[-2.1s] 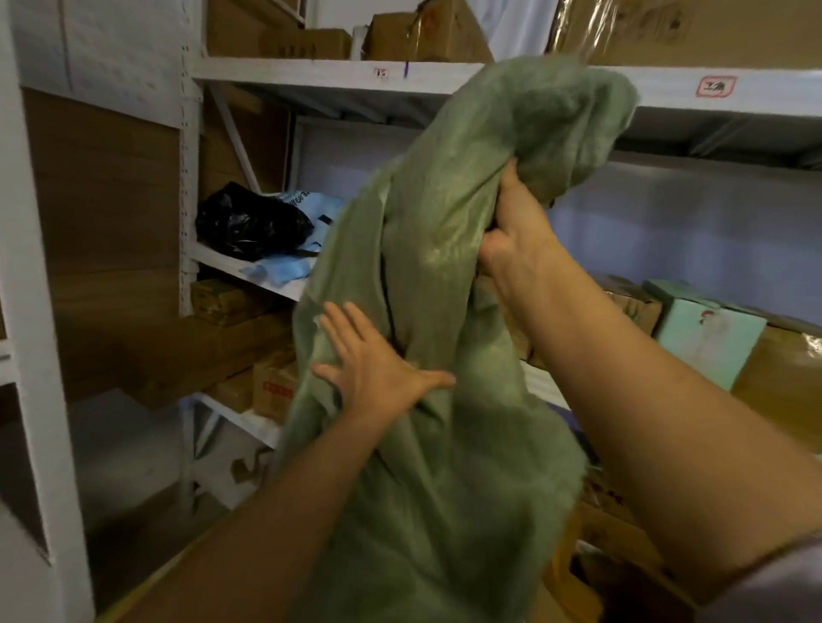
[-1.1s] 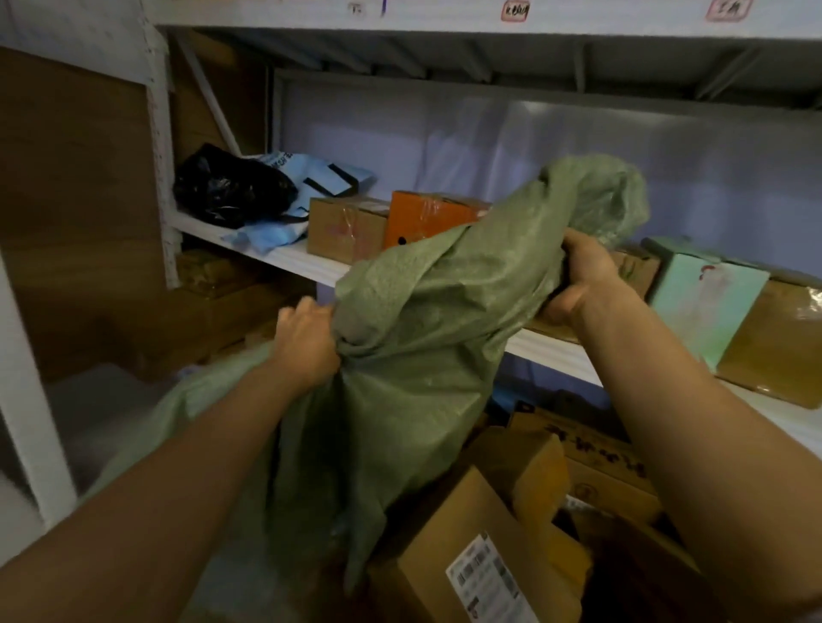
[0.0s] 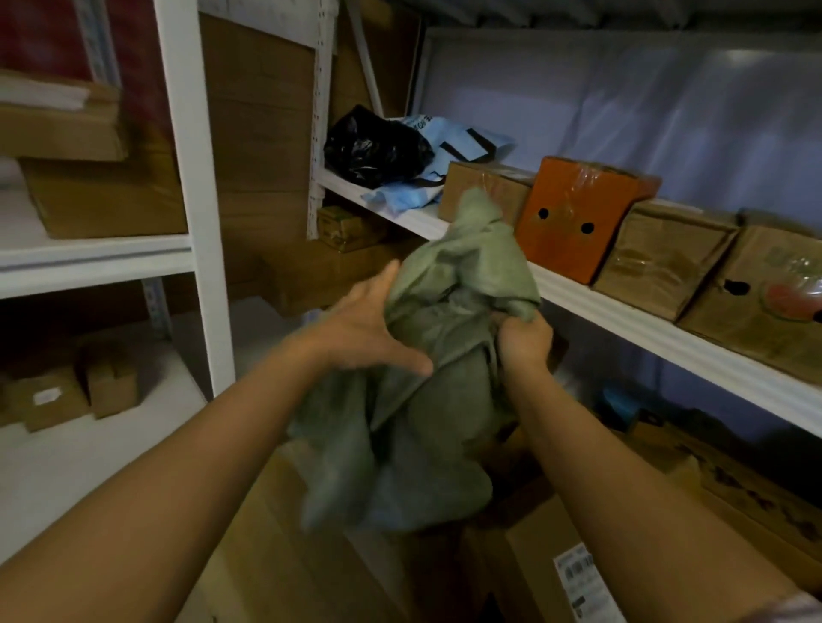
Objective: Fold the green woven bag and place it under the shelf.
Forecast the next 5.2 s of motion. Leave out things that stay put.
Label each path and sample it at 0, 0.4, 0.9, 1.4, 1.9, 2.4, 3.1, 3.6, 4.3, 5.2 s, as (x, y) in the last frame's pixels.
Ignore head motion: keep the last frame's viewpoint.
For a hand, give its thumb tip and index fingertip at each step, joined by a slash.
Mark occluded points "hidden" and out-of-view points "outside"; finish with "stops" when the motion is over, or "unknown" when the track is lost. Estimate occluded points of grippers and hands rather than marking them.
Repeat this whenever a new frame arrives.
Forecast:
green woven bag: (417, 385) (375, 388) (349, 493) (335, 527) (335, 526) (328, 518) (399, 309) (427, 403) (416, 408) (409, 391)
left hand: (431, 364)/(397, 260) (408, 359)/(375, 318) (346, 486)/(348, 481) (264, 403)/(273, 413) (325, 436)/(304, 468) (348, 421)/(328, 453) (389, 323)/(364, 283) (425, 411)/(441, 384) (420, 411)/(420, 392) (452, 379)/(441, 379)
right hand: (494, 314)/(493, 309) (446, 371)/(411, 370) (402, 449)/(407, 442) (316, 493)/(314, 443) (365, 471)/(403, 464) (328, 471)/(337, 465) (373, 313)/(425, 306) (443, 386)/(454, 374) (446, 434)/(450, 414) (479, 383)/(469, 383)

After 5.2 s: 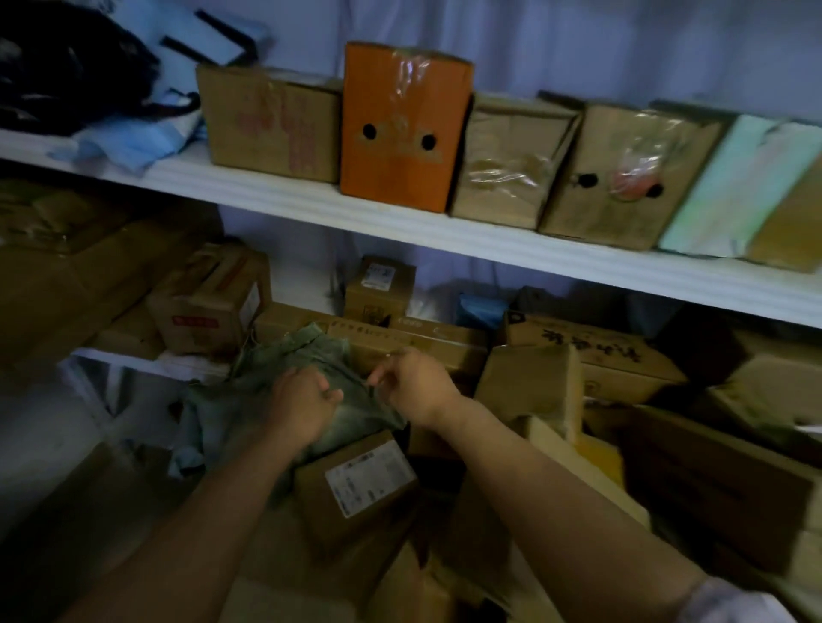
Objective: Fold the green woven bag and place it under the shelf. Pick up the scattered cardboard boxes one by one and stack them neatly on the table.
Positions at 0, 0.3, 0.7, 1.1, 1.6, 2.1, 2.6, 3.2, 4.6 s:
left hand: (340, 387)/(327, 392) (437, 401)/(426, 408) (577, 421)/(577, 426) (803, 486)/(776, 453) outside outside outside outside outside
right hand: (380, 383)/(367, 386) (476, 393)/(475, 405) (652, 451)/(636, 442) outside outside outside outside outside outside

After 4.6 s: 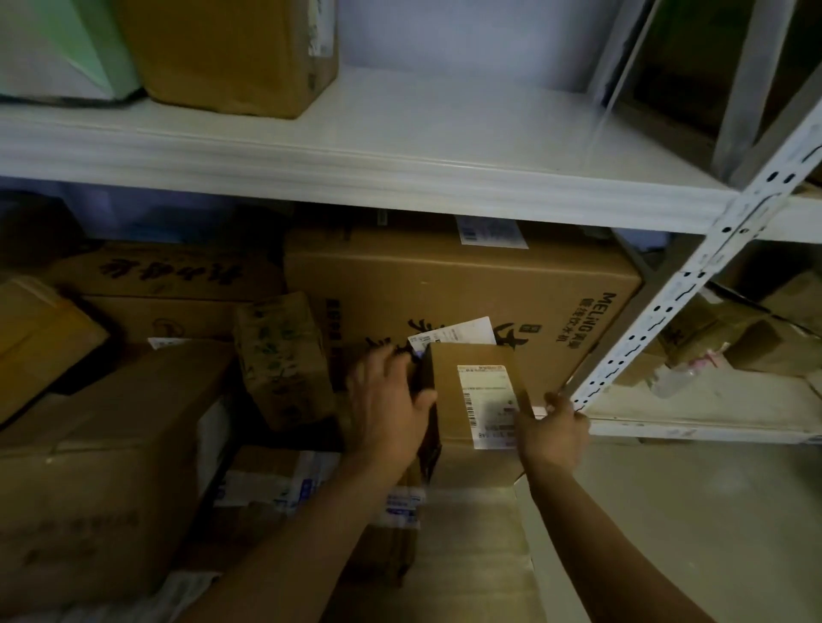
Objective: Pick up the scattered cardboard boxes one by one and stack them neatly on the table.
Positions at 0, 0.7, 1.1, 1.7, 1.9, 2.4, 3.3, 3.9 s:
small plain cardboard box with white label: (473, 411) (494, 417) stops
cardboard box with green-printed tape: (285, 360) (289, 353) (379, 378) (433, 384) (436, 378) (536, 491) (503, 585) (502, 581)
small cardboard box with blue and white tape: (321, 501) (321, 501) (321, 501) (321, 501) (321, 501) (321, 501) (321, 501) (359, 532)
left hand: (430, 383)/(404, 344) (299, 334)/(229, 291) (387, 378)/(325, 300) (421, 390)/(422, 354) (382, 404)/(385, 418) (491, 552)/(485, 487) (424, 462)/(436, 464) (333, 466)/(324, 447)
right hand: (518, 413)/(545, 396) (372, 359)/(371, 350) (418, 300)/(362, 337) (485, 374)/(522, 368) (554, 423)/(516, 387) (591, 488)/(565, 464) (533, 549)/(512, 567) (425, 502)/(432, 465)

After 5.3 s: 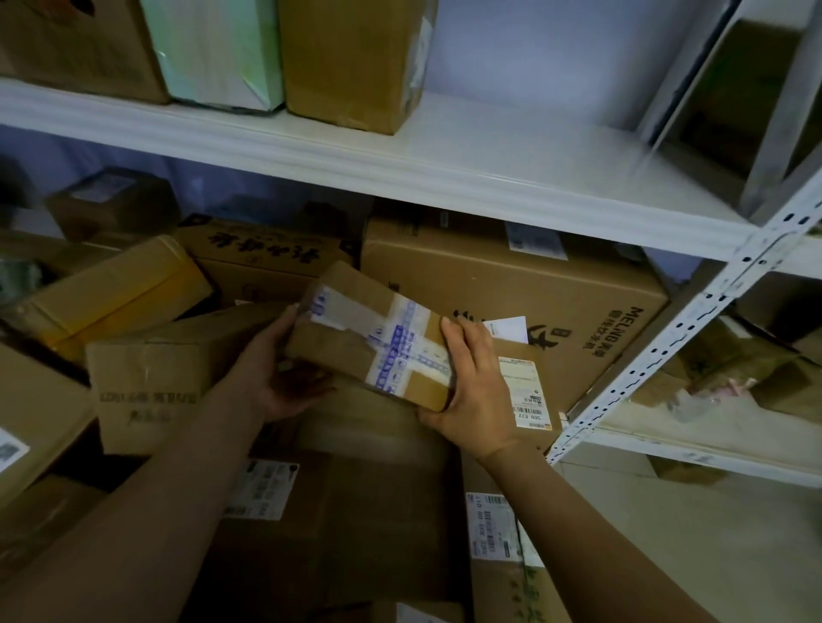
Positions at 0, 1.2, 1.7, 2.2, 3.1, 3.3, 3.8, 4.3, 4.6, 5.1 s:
small plain cardboard box with white label: (524, 392) (506, 386) (507, 388) (508, 389) (509, 397) stops
cardboard box with green-printed tape: (514, 546) (514, 546) (514, 546) (514, 546) (514, 546) (514, 546) (514, 546) (518, 544) (510, 543) (522, 567)
small cardboard box with blue and white tape: (372, 340) (412, 381) (421, 394) (420, 397) stops
cardboard box with label marked 9-21: (398, 613) hidden hidden hidden outside outside (414, 589) (419, 552) (409, 543) (405, 569)
left hand: (303, 305)/(324, 329) (399, 387)/(389, 392) (402, 392)/(400, 398) (405, 389)/(396, 385) (420, 605)/(399, 579) (418, 602)/(398, 597) (395, 570)/(390, 558) (397, 577)/(389, 535) (378, 564)/(381, 522) (399, 516)/(402, 487)
right hand: (410, 408)/(444, 316) (499, 394)/(529, 371) (499, 417)/(529, 391) (497, 420)/(529, 390) (483, 618)/outside outside (448, 543)/(473, 520) (519, 546)/(569, 514) (498, 566)/(552, 544) (461, 480)/(455, 495)

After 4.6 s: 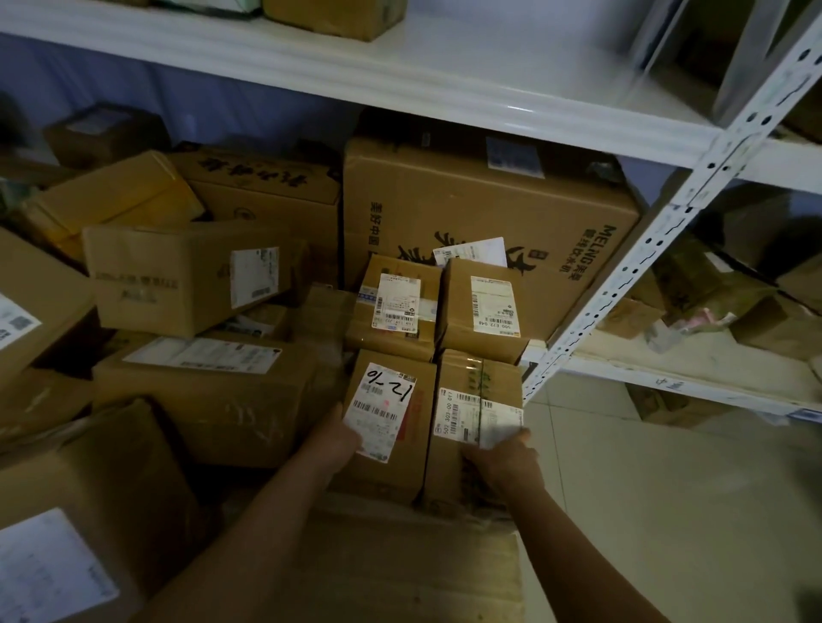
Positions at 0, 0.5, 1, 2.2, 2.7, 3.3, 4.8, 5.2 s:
square cardboard box with large shipping label: (84, 533) (84, 533) (77, 546) (391, 570) outside (466, 617) outside outside
oblong cardboard box with long shipping label: (208, 392) (208, 392) (208, 392) (208, 392) (208, 392) (208, 392) (341, 500) (325, 576)
left hand: (355, 437)/(360, 409) (364, 373)/(369, 354) outside/(94, 397) (347, 488)/(355, 474) (406, 602)/(405, 603) (410, 570)/(414, 551) (253, 563)/(262, 524) outside/(265, 616)
right hand: (463, 446)/(515, 434) (425, 358)/(419, 370) (176, 415)/(209, 415) (440, 615)/(421, 522) (497, 576)/(471, 606) (504, 556)/(507, 576) (415, 399)/(399, 407) (373, 437)/(368, 465)

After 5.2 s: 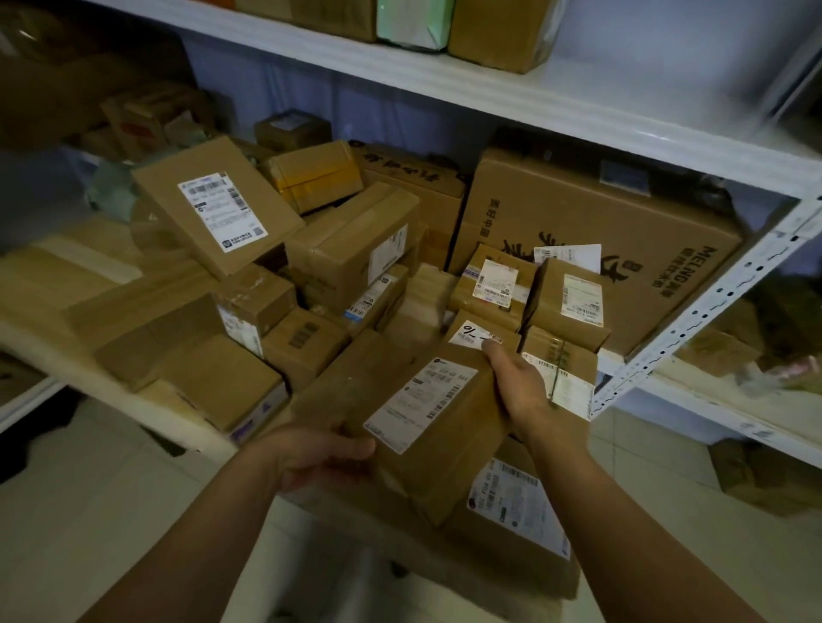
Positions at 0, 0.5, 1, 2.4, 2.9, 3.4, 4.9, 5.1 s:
oblong cardboard box with long shipping label: (430, 424) (391, 445) (417, 463) (416, 474) (416, 474) (416, 474) hidden hidden
small cardboard box with label and printed QR code: (340, 385) (340, 385) (340, 385) (360, 381) (371, 352) (397, 323) (413, 256) (412, 258)
left hand: (385, 464)/(387, 436) (343, 479)/(340, 458) (382, 501)/(372, 480) (368, 438)/(305, 371) (365, 361)/(382, 355) (382, 320)/(395, 342) (407, 218)/(390, 186) (377, 238)/(338, 193)
right hand: (484, 337)/(474, 357) (455, 378)/(448, 397) (462, 417)/(462, 401) (395, 386)/(398, 380) (374, 313)/(431, 334) (445, 316)/(426, 324) (430, 259)/(436, 279) (430, 263)/(432, 285)

